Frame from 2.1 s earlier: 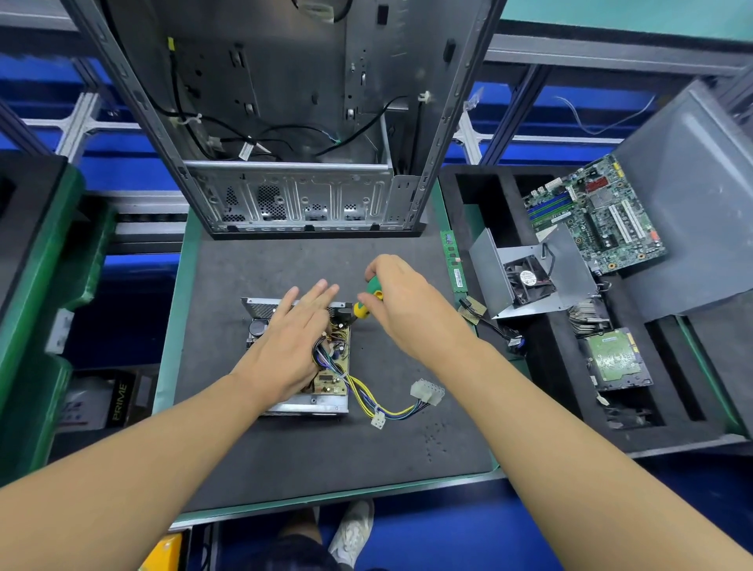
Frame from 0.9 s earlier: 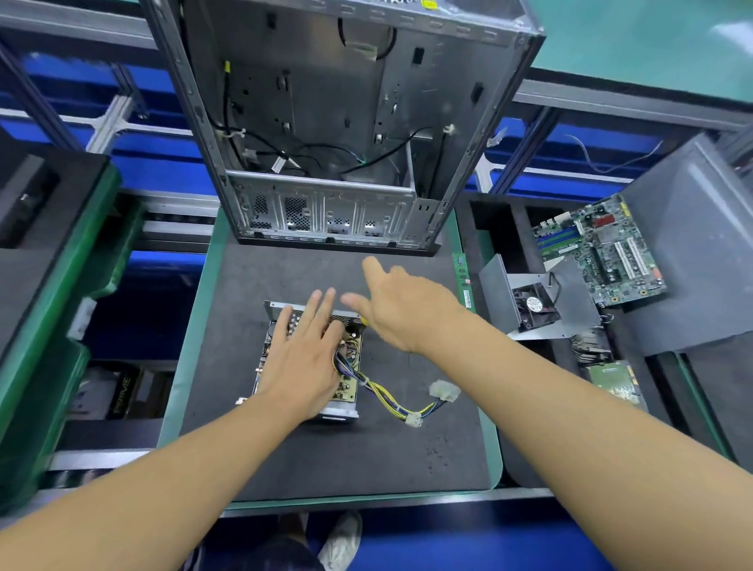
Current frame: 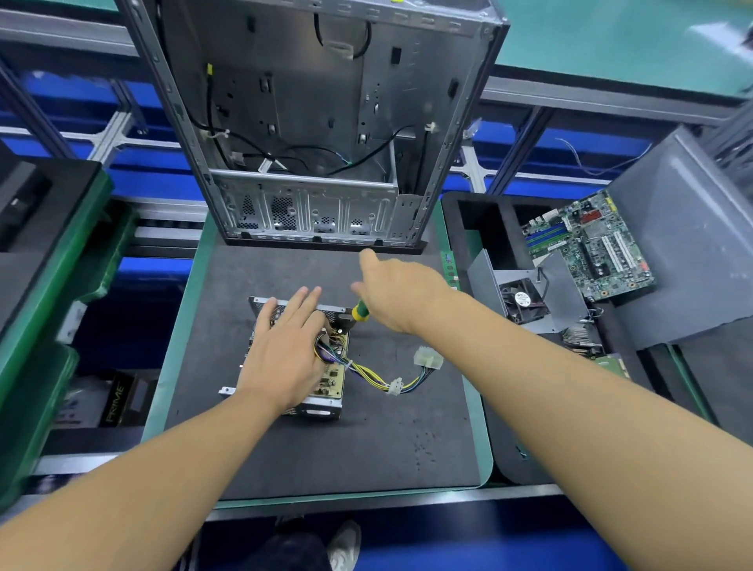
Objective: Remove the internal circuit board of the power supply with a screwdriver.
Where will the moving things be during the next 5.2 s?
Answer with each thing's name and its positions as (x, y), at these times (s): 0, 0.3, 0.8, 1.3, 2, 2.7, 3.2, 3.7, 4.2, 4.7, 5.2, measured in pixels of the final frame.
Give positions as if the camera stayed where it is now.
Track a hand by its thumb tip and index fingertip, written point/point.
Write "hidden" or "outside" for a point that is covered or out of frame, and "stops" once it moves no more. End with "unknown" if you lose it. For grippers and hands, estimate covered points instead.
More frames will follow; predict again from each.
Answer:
green and yellow screwdriver: (360, 311) (363, 316) (361, 317) (358, 314) (352, 314) (365, 314) (358, 312) (374, 301) (374, 321) (369, 318) (400, 313)
right hand: (360, 286)/(371, 277) (358, 291)/(385, 280) (361, 285)/(376, 278) (365, 309)/(363, 288) (354, 288)/(363, 277) (369, 286)/(382, 283) (364, 311)/(357, 288) (358, 302)/(374, 280) (377, 314)/(377, 295) (372, 308)/(375, 293) (411, 302)/(411, 295)

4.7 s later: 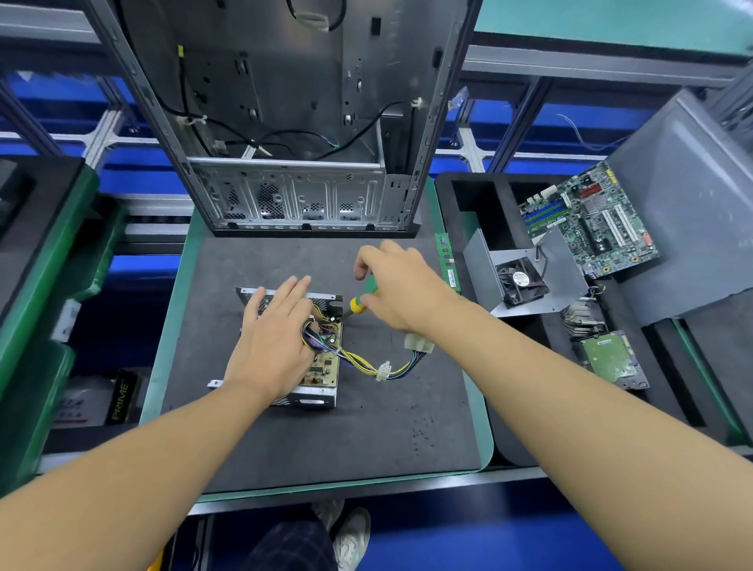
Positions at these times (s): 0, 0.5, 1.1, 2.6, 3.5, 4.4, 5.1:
green and yellow screwdriver: (359, 303) (390, 296) (536, 337) (392, 292) (346, 334) (333, 327) (325, 337)
open power supply with circuit board and wires: (285, 347) (285, 347) (285, 347) (287, 349) (293, 317) stops
left hand: (296, 341)/(311, 326) (295, 338)/(312, 327) (478, 362)/(473, 320) (280, 295)/(263, 291) (311, 305)/(315, 294) (322, 352)/(335, 337) (319, 351)/(327, 337)
right hand: (362, 292)/(364, 276) (401, 284)/(401, 276) (550, 326)/(557, 318) (400, 278)/(410, 261) (348, 325)/(349, 313) (330, 320)/(328, 303) (325, 312)/(332, 294)

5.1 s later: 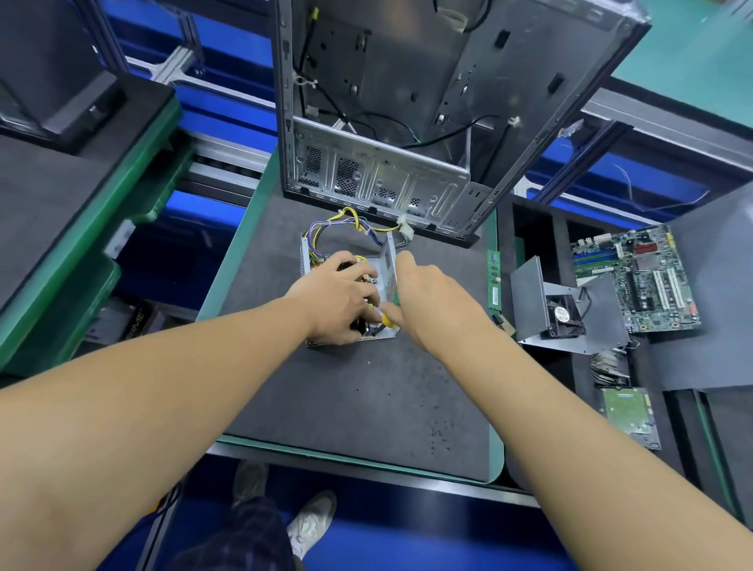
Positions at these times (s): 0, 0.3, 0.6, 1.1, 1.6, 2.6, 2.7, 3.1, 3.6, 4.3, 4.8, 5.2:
green and yellow screwdriver: (387, 319) (388, 317) (390, 314) (391, 311) (391, 303) (382, 307) (386, 305) (391, 311) (391, 304) (385, 311) stops
left hand: (366, 331)/(373, 320) (358, 335)/(352, 324) (364, 333)/(375, 311) (364, 332)/(373, 309) (360, 336)/(360, 317) (365, 328)/(374, 320) (364, 330)/(378, 323) (362, 330)/(375, 323) (361, 331)/(371, 319) stops
right hand: (392, 296)/(407, 280) (377, 307)/(371, 291) (379, 282)/(405, 273) (387, 282)/(403, 275) (400, 298)/(394, 278) (373, 280)/(411, 281) (390, 270)/(415, 279) (398, 274)/(418, 279) (401, 295)/(400, 279) (393, 274)/(414, 277) (398, 293)/(401, 276) (394, 289)/(396, 277)

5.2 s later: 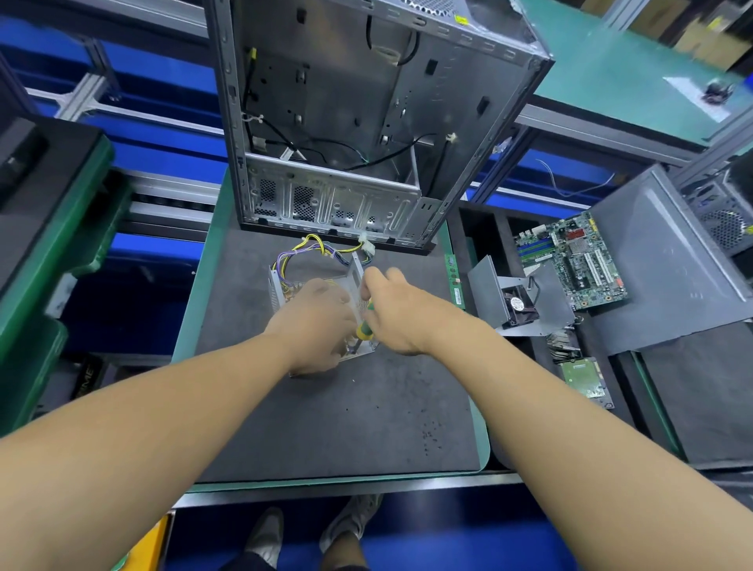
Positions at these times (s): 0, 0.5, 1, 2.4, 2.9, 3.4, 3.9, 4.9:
green and yellow screwdriver: (365, 328) (376, 325) (374, 334) (383, 328) (413, 338) (421, 345) (418, 340) (605, 384)
left hand: (344, 351)/(346, 336) (347, 350)/(356, 333) (346, 351)/(356, 333) (346, 353)/(354, 334) (357, 347)/(359, 341) (353, 344)/(358, 347) (355, 353)/(358, 339) (522, 384)/(535, 383)
right hand: (371, 310)/(372, 298) (381, 324)/(377, 300) (363, 312)/(393, 301) (386, 304)/(393, 295) (419, 315)/(427, 310) (427, 323)/(438, 318) (423, 316)/(434, 311) (612, 359)/(623, 353)

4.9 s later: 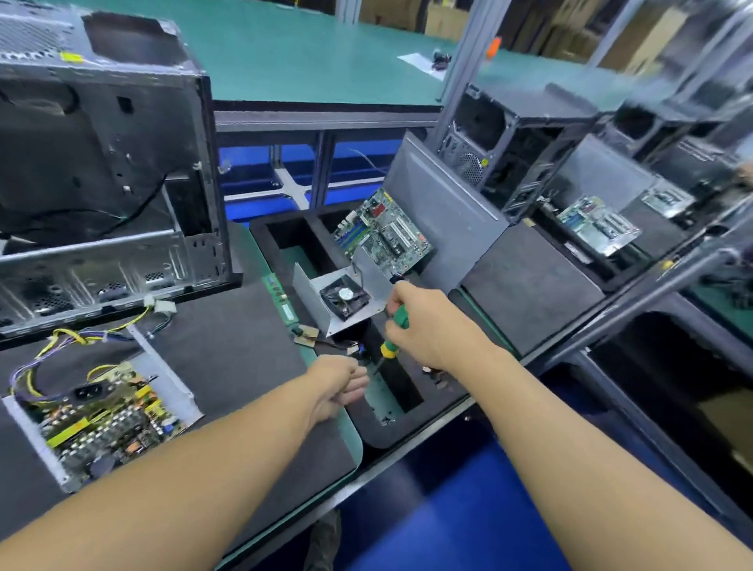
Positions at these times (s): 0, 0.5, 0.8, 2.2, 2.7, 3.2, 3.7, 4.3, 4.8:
green and yellow screwdriver: (392, 345) (242, 354) (84, 446) hidden hidden hidden (53, 487) (54, 483) (47, 487)
open power supply with circuit board and wires: (104, 414) (106, 423) (108, 422) (120, 405) stops
left hand: (352, 371)/(355, 368) (160, 393)/(171, 362) (94, 492)/(104, 375) (59, 467)/(98, 386) (55, 461)/(86, 411) unknown
right hand: (388, 321)/(395, 312) (235, 315)/(246, 303) (74, 416)/(85, 400) outside/(27, 395) outside/(11, 421) unknown

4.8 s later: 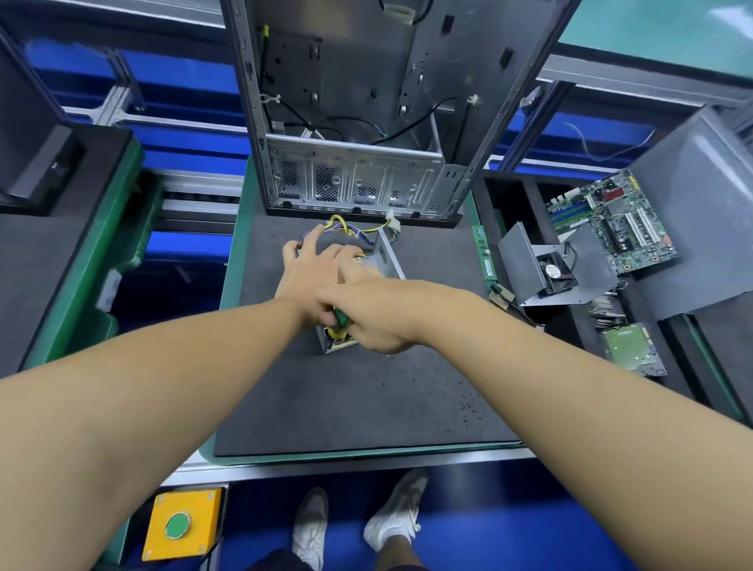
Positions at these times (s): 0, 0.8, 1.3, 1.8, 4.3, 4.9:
green and yellow screwdriver: (340, 325) (339, 317) (346, 320) (347, 322) (339, 329) (359, 310)
left hand: (342, 297)/(357, 252) (333, 290)/(343, 252) (346, 282)/(355, 252) (340, 286)/(344, 251) (351, 289)/(356, 256) (345, 343)/(346, 320)
right hand: (355, 320)/(332, 311) (347, 311)/(328, 293) (349, 317)/(339, 294) (341, 302)/(343, 271) (335, 298)/(336, 285) (352, 291)/(366, 277)

